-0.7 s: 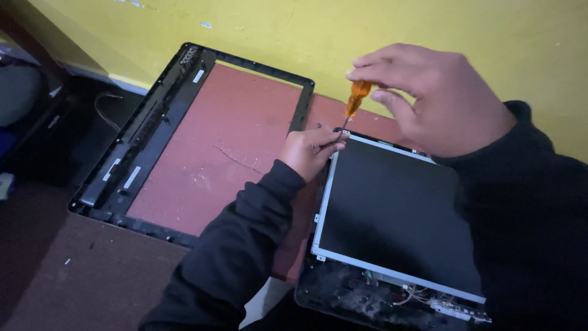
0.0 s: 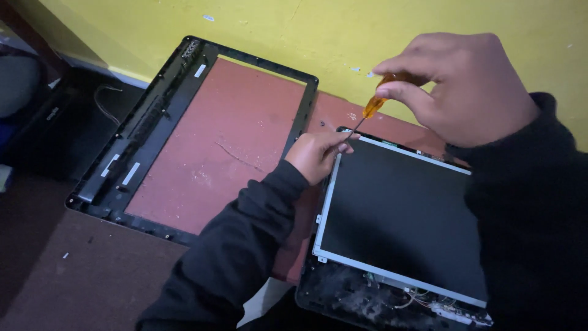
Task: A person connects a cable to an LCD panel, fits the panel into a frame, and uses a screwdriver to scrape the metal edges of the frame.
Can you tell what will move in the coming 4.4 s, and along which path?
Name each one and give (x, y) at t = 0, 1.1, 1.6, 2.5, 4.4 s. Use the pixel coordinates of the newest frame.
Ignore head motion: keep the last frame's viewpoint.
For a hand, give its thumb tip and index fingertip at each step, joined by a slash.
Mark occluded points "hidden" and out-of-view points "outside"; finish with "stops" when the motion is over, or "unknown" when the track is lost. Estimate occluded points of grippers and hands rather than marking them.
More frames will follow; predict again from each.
orange-handled screwdriver: (372, 108) (481, 265) (500, 303) (542, 313) outside
left hand: (341, 146)/(358, 135) (321, 135)/(320, 132) (317, 133)/(311, 131) (305, 116)/(308, 120) (472, 302)/(477, 297)
right hand: (376, 90)/(377, 74) (517, 284)/(512, 281) (552, 316)/(551, 306) outside outside

